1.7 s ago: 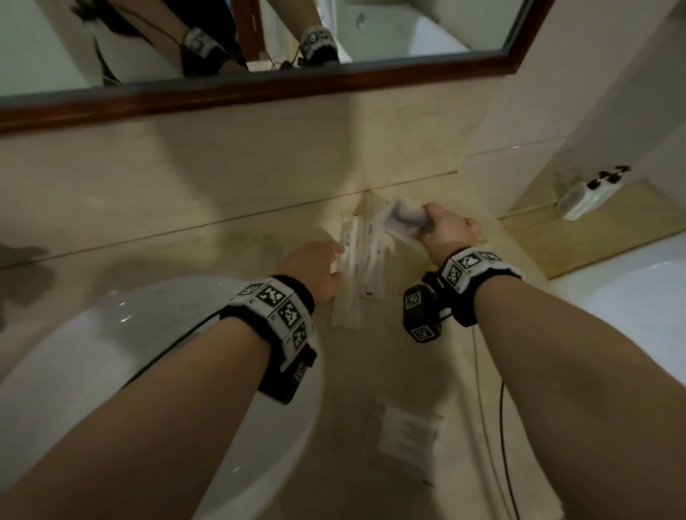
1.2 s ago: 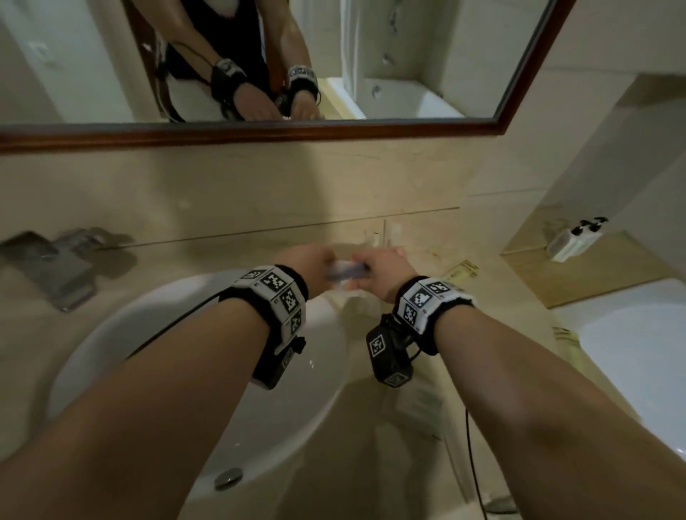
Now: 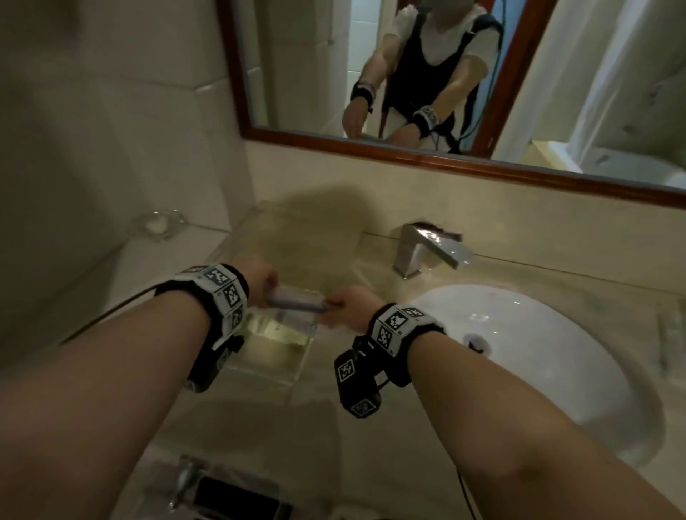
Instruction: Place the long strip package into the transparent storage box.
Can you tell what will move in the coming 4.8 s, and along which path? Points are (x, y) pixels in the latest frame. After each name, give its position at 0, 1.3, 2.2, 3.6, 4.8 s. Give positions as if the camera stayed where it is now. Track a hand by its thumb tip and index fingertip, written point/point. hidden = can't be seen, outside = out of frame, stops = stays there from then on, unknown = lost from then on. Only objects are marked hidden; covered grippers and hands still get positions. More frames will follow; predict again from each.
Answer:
clear packet with dark item: (296, 301) (232, 336) hidden hidden (203, 327)
small white sachet: outside outside outside outside (481, 346)
left hand: (271, 301)/(276, 284) (201, 326)/(207, 303) (320, 298)/(315, 285) (685, 426)/(674, 415) (480, 338)/(467, 345)
right hand: (322, 317)/(326, 316) (244, 329)/(245, 310) (370, 312)/(373, 283) outside (492, 342)/(489, 338)

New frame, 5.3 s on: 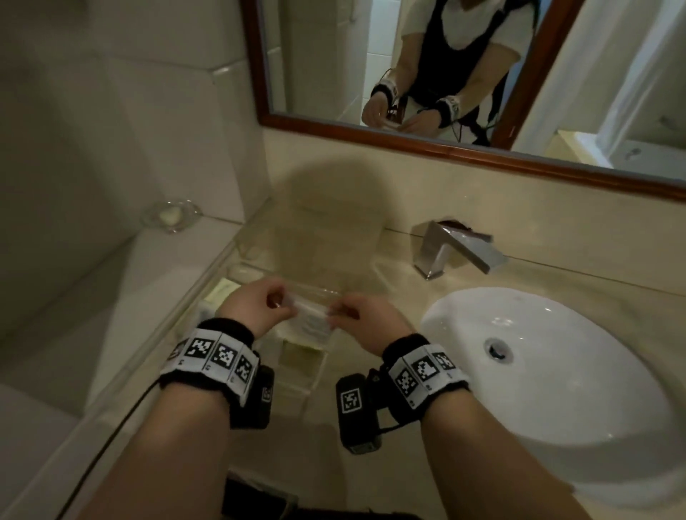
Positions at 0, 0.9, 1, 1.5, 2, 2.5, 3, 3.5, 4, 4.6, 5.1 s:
small white sachet: (310, 321) (291, 351) stops
long white strip package: outside outside outside outside outside outside outside outside outside (653, 367) (558, 349)
left hand: (299, 310)/(291, 307) (289, 319)/(291, 314) (289, 319)/(292, 313) (302, 315)/(305, 311) (352, 319)/(354, 315) (510, 343)/(504, 338) (680, 386)/(671, 384) outside/(682, 361) (651, 350)/(638, 353) (616, 346)/(618, 300) (510, 343)/(505, 338)
right hand: (330, 315)/(328, 312) (326, 328)/(324, 327) (327, 328)/(325, 326) (335, 325)/(331, 324) (371, 327)/(368, 327) (520, 363)/(513, 363) outside outside outside outside/(671, 384) (601, 357)/(590, 343)

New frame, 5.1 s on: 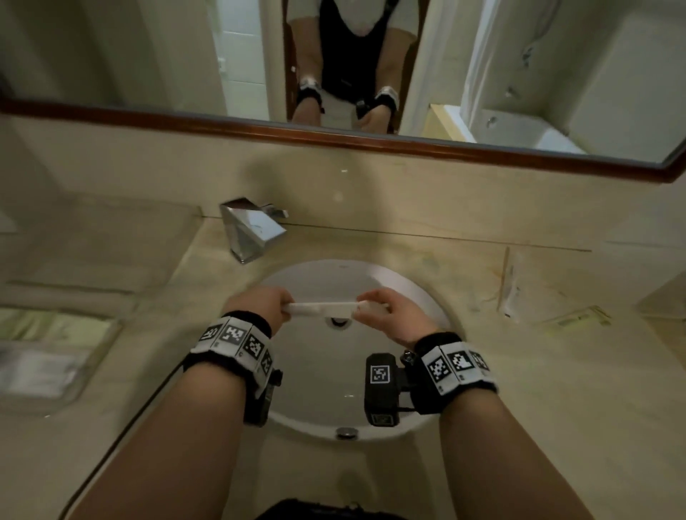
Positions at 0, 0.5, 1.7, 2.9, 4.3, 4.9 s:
long white strip package: (324, 310) (245, 302) (56, 374) outside stops
long white strip package: (510, 283) (510, 283) (510, 283) (510, 283) (506, 273) (422, 274)
left hand: (287, 313)/(290, 309) (184, 306)/(183, 300) outside (150, 315)/(159, 315) (404, 293)/(401, 298) (395, 291)/(384, 243)
right hand: (352, 310)/(354, 298) (267, 295)/(269, 291) (38, 384)/(49, 366) (203, 320)/(207, 323) (524, 306)/(532, 311) (472, 301)/(463, 296)

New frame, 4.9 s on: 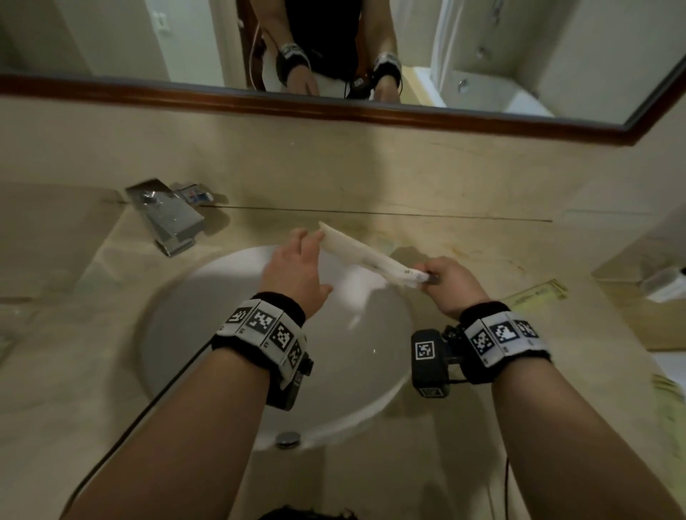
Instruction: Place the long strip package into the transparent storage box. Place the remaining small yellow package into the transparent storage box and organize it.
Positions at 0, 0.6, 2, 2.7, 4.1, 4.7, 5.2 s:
long white strip package: (370, 257) (180, 307) outside outside outside stops
left hand: (332, 281)/(318, 227) (142, 306)/(152, 286) outside outside outside (220, 302)/(227, 302) (449, 316)/(447, 317)
right hand: (420, 285)/(413, 280) (263, 304)/(266, 293) outside outside outside (277, 324)/(288, 308) (562, 385)/(576, 371)

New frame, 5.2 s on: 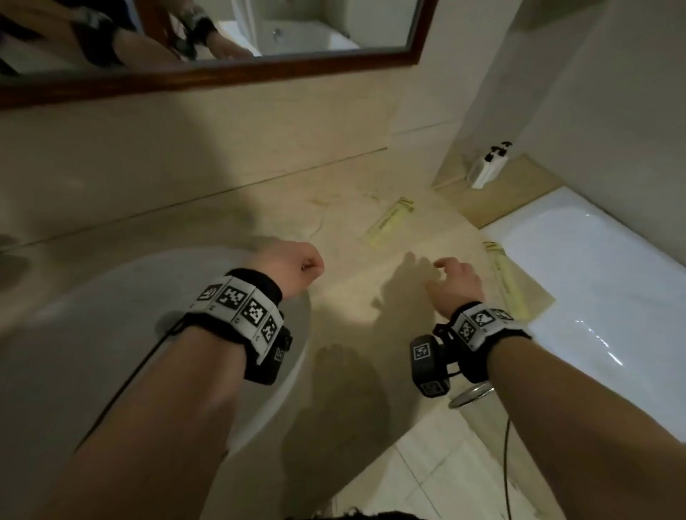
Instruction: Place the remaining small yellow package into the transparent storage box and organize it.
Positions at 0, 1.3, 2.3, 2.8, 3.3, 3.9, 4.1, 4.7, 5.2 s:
narrow yellow package: (506, 279) (350, 269) (114, 324) outside outside outside outside outside outside
left hand: (317, 266)/(318, 267) (322, 267)/(322, 234) outside outside outside outside outside outside outside/(20, 360)
right hand: (425, 280)/(432, 265) (374, 277)/(372, 275) (75, 353)/(78, 343) outside outside outside outside outside (98, 344)/(108, 330)

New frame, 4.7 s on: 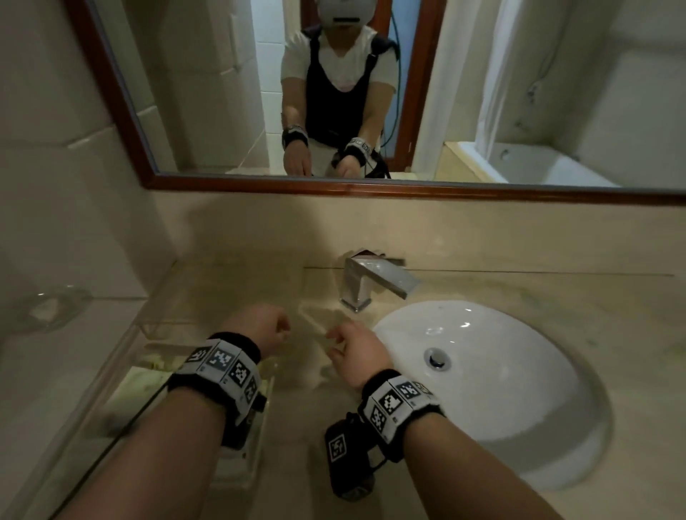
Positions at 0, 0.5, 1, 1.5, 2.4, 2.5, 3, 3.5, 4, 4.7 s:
narrow yellow package: outside outside outside outside (623, 321) (614, 317) (533, 312) (360, 338) (222, 350) (204, 360)
left hand: (291, 328)/(292, 326) (443, 334)/(441, 339) (587, 325)/(590, 338) (627, 324)/(619, 328) (636, 318)/(616, 295) (624, 314)/(610, 304) (513, 302)/(500, 293) (322, 325)/(318, 319) (170, 340)/(173, 335) (159, 343)/(165, 341)
right hand: (331, 345)/(330, 333) (483, 350)/(479, 343) (637, 353)/(631, 345) outside/(677, 344) (637, 335)/(647, 320) (627, 325)/(626, 310) (571, 310)/(559, 306) (405, 334)/(400, 333) (268, 339)/(269, 336) (249, 352)/(246, 353)

